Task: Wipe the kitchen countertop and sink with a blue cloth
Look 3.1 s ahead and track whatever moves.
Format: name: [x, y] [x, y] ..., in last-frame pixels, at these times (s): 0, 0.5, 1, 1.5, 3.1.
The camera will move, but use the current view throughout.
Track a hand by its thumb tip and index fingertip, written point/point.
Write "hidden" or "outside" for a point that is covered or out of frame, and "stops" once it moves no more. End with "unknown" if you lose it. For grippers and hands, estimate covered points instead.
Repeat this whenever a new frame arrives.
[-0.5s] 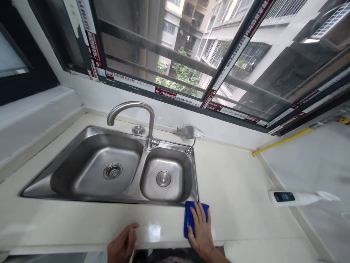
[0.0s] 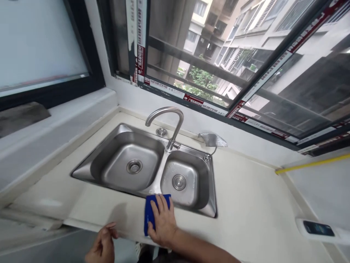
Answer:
blue cloth: [156, 213] [144, 208] [151, 194] [159, 162] [174, 216]
left hand: [106, 230]/[113, 226] [100, 217]/[106, 213] [111, 207]/[115, 205] unknown
right hand: [148, 226]/[150, 201] [140, 221]/[140, 197] [152, 198]/[145, 190] [161, 162]/[157, 156] [175, 230]/[167, 214]

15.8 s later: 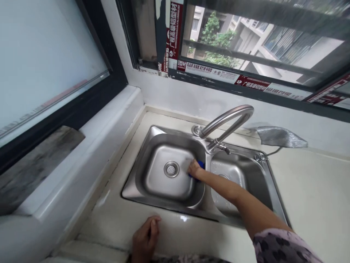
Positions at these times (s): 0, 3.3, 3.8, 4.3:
blue cloth: [198, 168] [213, 201] [226, 188] [235, 177]
right hand: [187, 166]/[190, 171] [220, 209]/[215, 204] unknown

